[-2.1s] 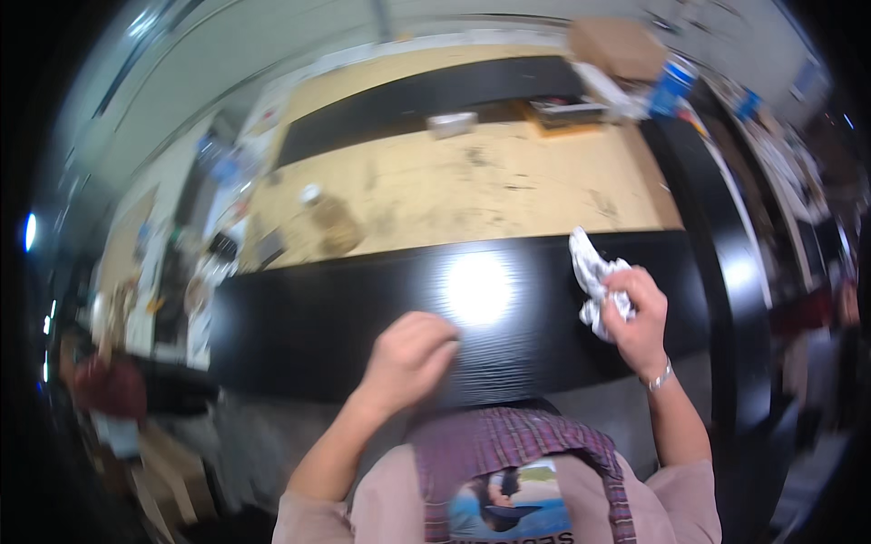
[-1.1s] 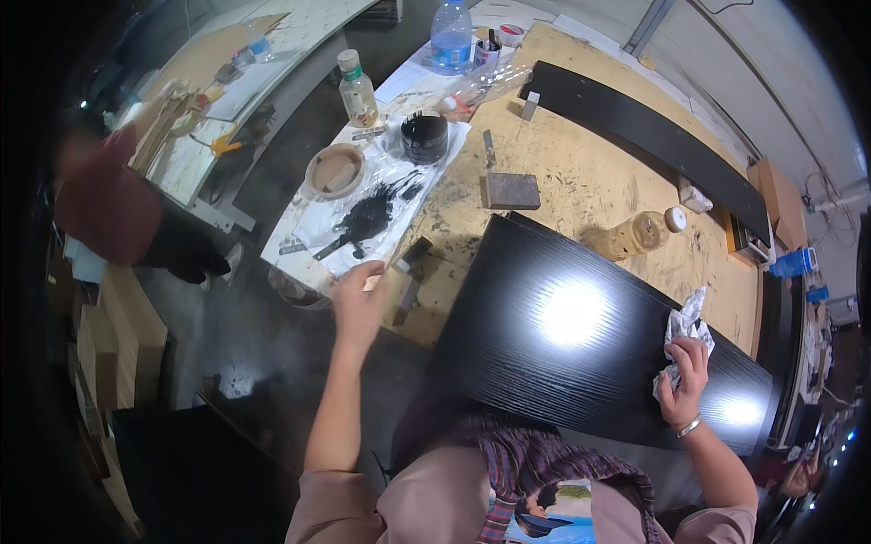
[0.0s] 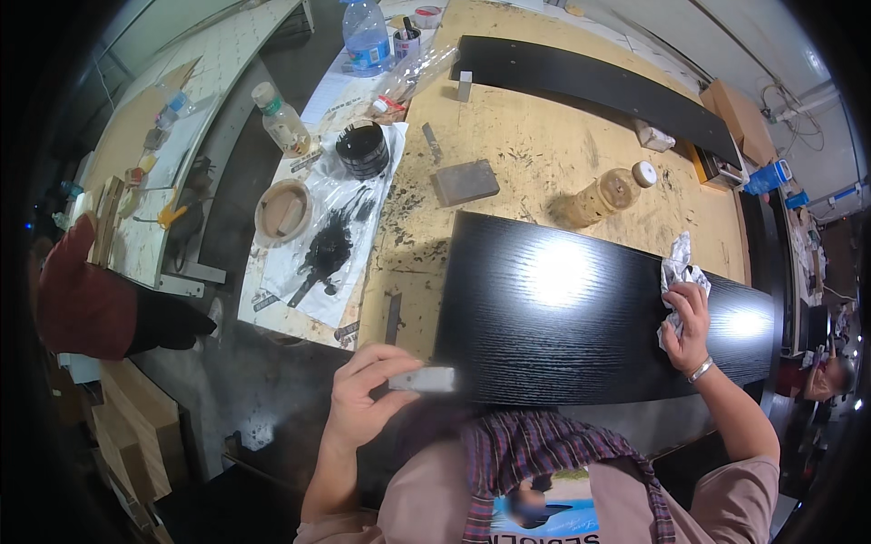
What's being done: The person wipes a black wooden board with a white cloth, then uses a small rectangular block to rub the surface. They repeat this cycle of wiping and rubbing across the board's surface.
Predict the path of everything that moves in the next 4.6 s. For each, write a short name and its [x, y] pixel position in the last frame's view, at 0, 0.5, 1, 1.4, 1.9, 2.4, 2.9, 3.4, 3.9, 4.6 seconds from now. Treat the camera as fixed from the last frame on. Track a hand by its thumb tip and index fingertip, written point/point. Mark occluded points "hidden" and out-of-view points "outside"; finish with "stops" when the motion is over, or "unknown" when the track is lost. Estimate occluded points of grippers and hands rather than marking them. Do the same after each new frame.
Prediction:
white cloth: [679, 283] [680, 281] [681, 281] [678, 278] [677, 276] [673, 284] [656, 331] [541, 373] [356, 386] [363, 369]
small black and white rectangular block: [423, 379] [444, 189] [422, 385] [422, 364] [530, 401] [565, 402] [655, 336] [593, 219] [466, 202] [544, 225]
left hand: [416, 393]/[417, 362] [435, 208]/[436, 178] [406, 398]/[419, 369] [413, 383]/[412, 352] [529, 414]/[523, 400] [560, 419]/[561, 400] [636, 371]/[616, 347] [547, 371]/[550, 337] [333, 371]/[319, 335] [327, 357]/[317, 301]
right hand: [662, 324]/[667, 297] [663, 324]/[668, 298] [662, 323]/[666, 296] [659, 317]/[664, 290] [657, 310]/[662, 287] [652, 317]/[656, 294] [676, 367]/[653, 337] [603, 243]/[600, 218] [478, 226]/[480, 218] [552, 248]/[559, 243]

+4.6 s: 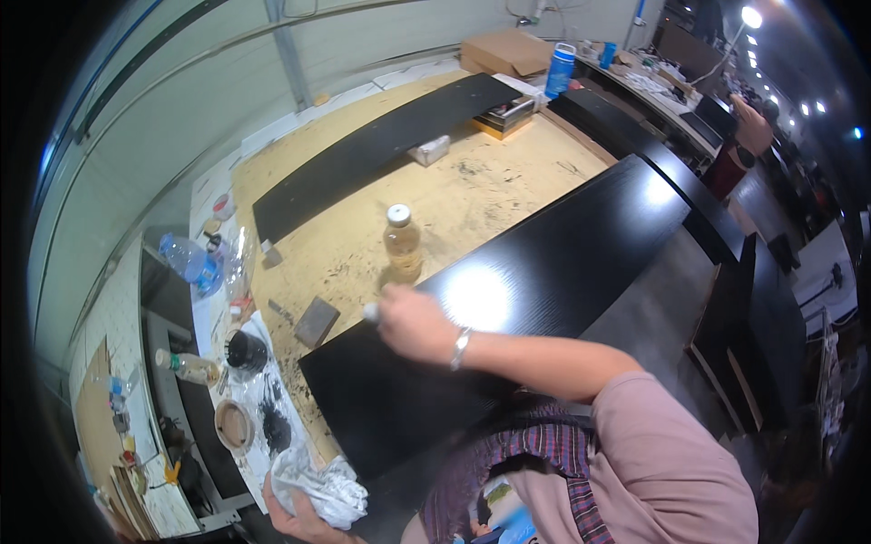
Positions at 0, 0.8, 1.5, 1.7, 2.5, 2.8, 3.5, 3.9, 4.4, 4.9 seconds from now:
white cloth: [321, 487] [561, 283] [541, 264] [546, 258] [544, 264] [541, 266] [523, 277] [510, 279] stops
small black and white rectangular block: [373, 313] [564, 188] [576, 177] [551, 200] [642, 153] [641, 169] [697, 227] [685, 219] [698, 217] [683, 223]
left hand: [291, 491]/[270, 464] [559, 288]/[552, 268] [535, 258]/[529, 249] [540, 252]/[534, 244] [538, 258]/[530, 249] [535, 260]/[527, 251] [516, 260]/[502, 256] [504, 260]/[489, 249] stops
right hand: [388, 324]/[390, 316] [570, 192]/[571, 196] [580, 183]/[580, 181] [560, 207]/[556, 207] [643, 155]/[641, 153] [645, 174]/[637, 168] [700, 231]/[693, 223] [686, 223]/[686, 213] [696, 222]/[697, 215] [680, 228]/[683, 218]

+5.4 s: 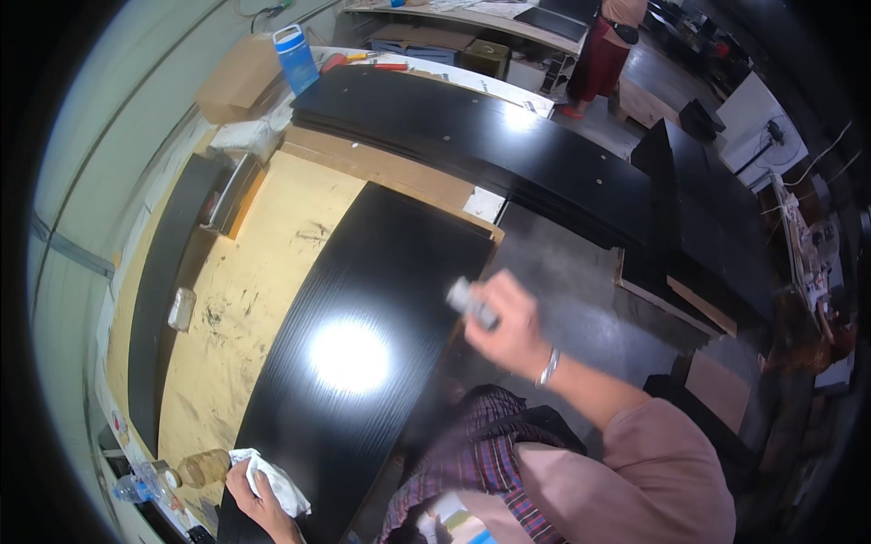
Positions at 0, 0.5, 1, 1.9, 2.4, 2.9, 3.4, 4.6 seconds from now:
white cloth: [274, 481] [277, 483] outside outside outside outside outside [289, 464]
small black and white rectangular block: [472, 303] [479, 298] [365, 509] outside outside outside outside outside
left hand: [255, 473]/[248, 463] [261, 476]/[252, 465] outside outside outside outside outside outside
right hand: [470, 315]/[469, 294] [476, 309]/[474, 288] [365, 520]/[352, 514] outside outside outside outside [321, 491]/[297, 473]

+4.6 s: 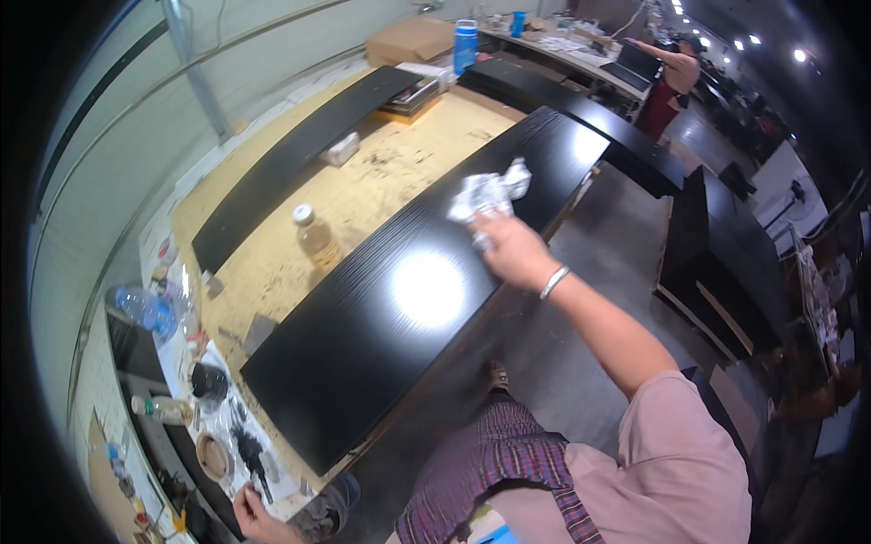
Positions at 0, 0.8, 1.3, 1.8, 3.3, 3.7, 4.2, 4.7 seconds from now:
white cloth: [487, 199] [604, 130] [606, 147] [607, 161] [486, 188] [491, 188] [474, 203] [439, 247]
grey sanding sponge: [259, 333] [259, 333] [259, 333] hidden [265, 363] [204, 290] [539, 161] [617, 164]
left hand: [246, 490]/[245, 485] [446, 228]/[441, 216] [456, 214]/[457, 203] [455, 213]/[456, 202] [282, 367]/[260, 345] [214, 273]/[181, 266] [498, 195]/[457, 152] [447, 209]/[429, 181]
right hand: [488, 247]/[472, 227] [615, 146]/[610, 143] [607, 148]/[605, 139] [601, 158]/[596, 153] [545, 182]/[538, 168] [533, 178]/[529, 164] [555, 165]/[552, 123] [608, 169]/[617, 164]

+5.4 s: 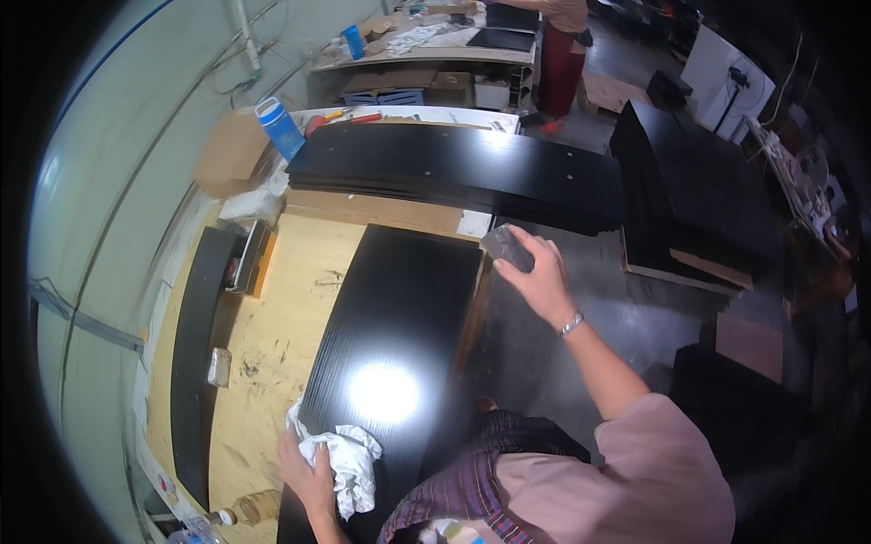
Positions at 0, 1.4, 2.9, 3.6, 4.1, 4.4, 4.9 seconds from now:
white cloth: [344, 462] [383, 274] [360, 505] [388, 501] outside outside [441, 512]
black wood-grain board: [381, 388] [381, 388] [381, 388] [381, 388] [381, 388] [370, 432] [360, 410]
grey sanding sponge: [506, 248] [276, 539] [276, 539] [276, 539] [276, 539] [276, 539] hidden
left hand: [322, 450]/[288, 428] outside [348, 493]/[314, 476] [382, 483]/[345, 469] outside outside [427, 519]/[416, 506]
right hand: [493, 268]/[506, 230] [392, 337]/[376, 303] [414, 474]/[354, 458] [435, 446]/[371, 447] [435, 422]/[378, 445] [427, 416]/[388, 436] [354, 474]/[335, 478]

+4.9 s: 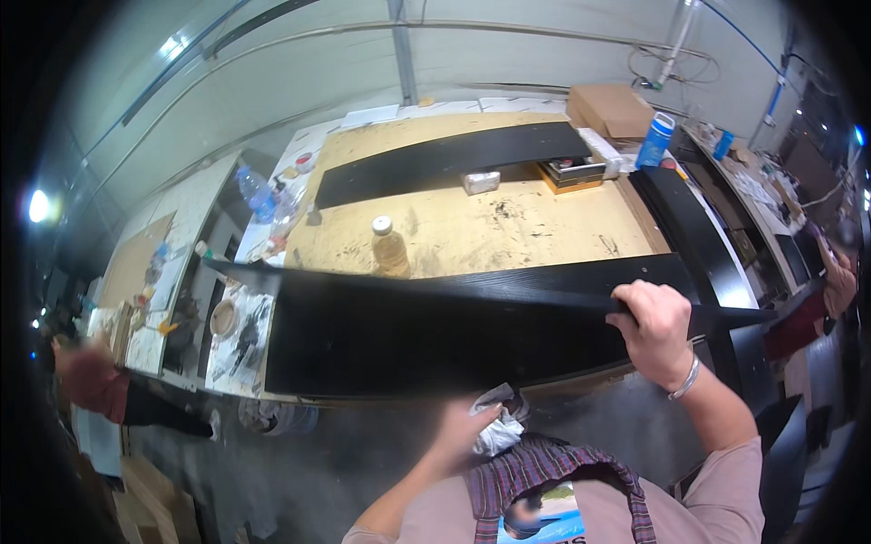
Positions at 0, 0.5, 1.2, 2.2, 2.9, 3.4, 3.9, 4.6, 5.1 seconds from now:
white cloth: [498, 422] [523, 450] [692, 350] [701, 338] [664, 294] [575, 320] [523, 326] [347, 373] [480, 345]
black wood-grain board: [504, 320] [553, 356] [679, 306] [694, 296] [710, 296] [724, 272] stops
left hand: [499, 410]/[502, 397] [521, 422]/[522, 430] [700, 317]/[698, 323] [714, 322]/[703, 327] [650, 255]/[639, 246] [536, 275]/[523, 265] [547, 341]/[529, 322] [384, 362]/[356, 351] [474, 355]/[466, 333]
right hand: [612, 318]/[618, 303] [650, 319]/[652, 320] [745, 312]/[746, 331] [733, 292]/[732, 304] [706, 281]/[709, 268] [687, 330]/[675, 318] [695, 308]/[693, 289] [665, 317]/[665, 287] [633, 329]/[633, 297]

